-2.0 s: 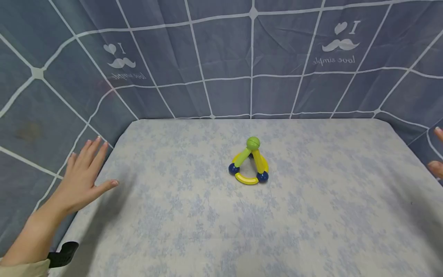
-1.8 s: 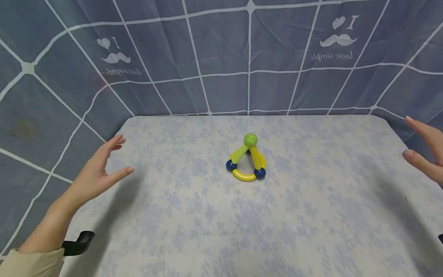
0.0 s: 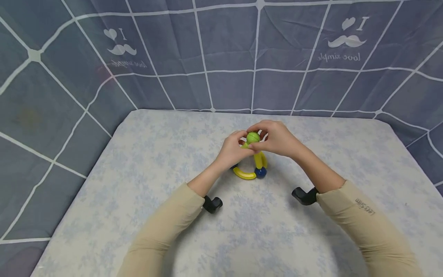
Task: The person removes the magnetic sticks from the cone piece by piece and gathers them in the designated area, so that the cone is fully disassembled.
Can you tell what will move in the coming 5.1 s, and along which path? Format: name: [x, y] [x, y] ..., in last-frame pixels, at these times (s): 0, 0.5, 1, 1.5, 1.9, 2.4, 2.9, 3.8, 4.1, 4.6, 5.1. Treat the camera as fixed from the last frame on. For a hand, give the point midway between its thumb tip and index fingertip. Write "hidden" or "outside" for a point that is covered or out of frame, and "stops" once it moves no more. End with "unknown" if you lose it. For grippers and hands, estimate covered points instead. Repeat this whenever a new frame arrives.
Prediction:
green magnetic ball: [253, 138] [252, 139] [252, 140] [253, 140] [249, 140] [250, 137] [250, 133] [291, 125] [298, 133] [299, 142] [299, 142]
right hand: [247, 140] [245, 141] [246, 141] [246, 142] [244, 142] [243, 139] [247, 129] [286, 123] [294, 132] [295, 140] [296, 140]

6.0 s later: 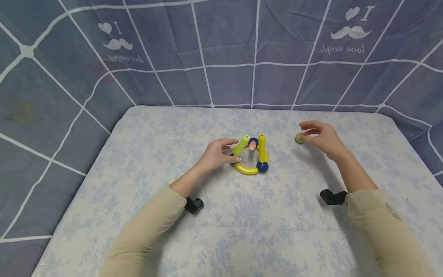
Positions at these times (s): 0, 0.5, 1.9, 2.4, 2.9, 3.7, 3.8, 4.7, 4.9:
straight yellow magnetic stick: [262, 148] [262, 148] [264, 148] [266, 147] [273, 136] [286, 130] [289, 129] [324, 129] [325, 132]
right hand: [296, 131] [269, 150] [260, 158] [260, 154] [267, 146] [283, 137] [287, 136] [320, 137] [320, 138]

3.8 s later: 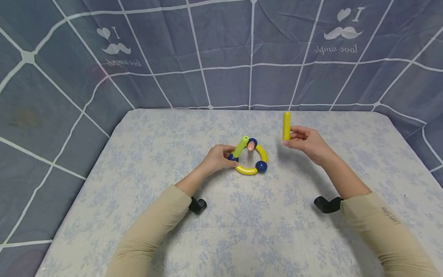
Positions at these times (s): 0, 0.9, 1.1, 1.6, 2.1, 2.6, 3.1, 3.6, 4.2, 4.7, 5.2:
straight yellow magnetic stick: [287, 127] [320, 126] [321, 129] [317, 132] [312, 134] [307, 136] stops
right hand: [284, 135] [316, 135] [317, 137] [314, 139] [310, 141] [308, 141] [313, 136] [291, 135] [262, 141] [251, 144] [250, 144]

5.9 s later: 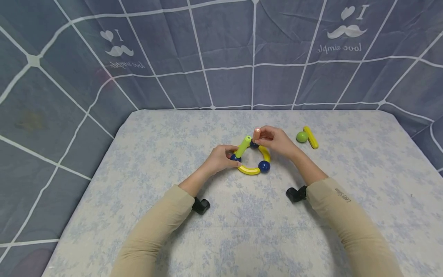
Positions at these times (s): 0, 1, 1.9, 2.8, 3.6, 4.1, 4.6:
salmon pink magnetic stick: [257, 135] [263, 127] [266, 125] [289, 115] [321, 116] [324, 126] [320, 132]
right hand: [253, 138] [258, 129] [262, 128] [285, 120] [317, 119] [321, 131] [319, 135]

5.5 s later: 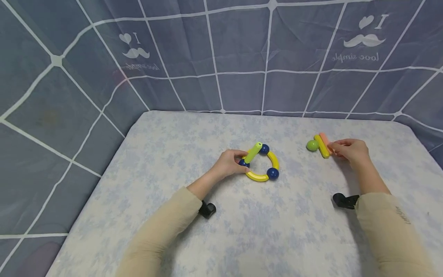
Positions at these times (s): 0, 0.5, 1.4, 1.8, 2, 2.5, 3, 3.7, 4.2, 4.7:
lime green magnetic stick: [253, 152] [253, 152] [253, 152] [252, 150] [252, 147] [253, 150] [254, 150] [253, 148] [260, 145] [269, 140]
right hand: [328, 143] [292, 141] [249, 158] [245, 155] [245, 153] [246, 155] [247, 156] [247, 154] [257, 147] [267, 141]

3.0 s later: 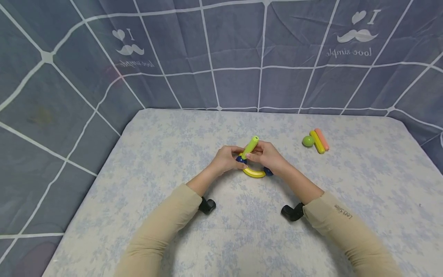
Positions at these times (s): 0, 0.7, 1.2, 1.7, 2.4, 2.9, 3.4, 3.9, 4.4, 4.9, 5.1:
lime green magnetic stick: [251, 147] [250, 144] [257, 142] [266, 137] [286, 135] [304, 135] [316, 133] [331, 133] [340, 134] [340, 139] [337, 139]
right hand: [243, 153] [243, 150] [253, 144] [263, 137] [284, 135] [301, 135] [314, 132] [330, 132] [338, 134] [338, 139] [336, 138]

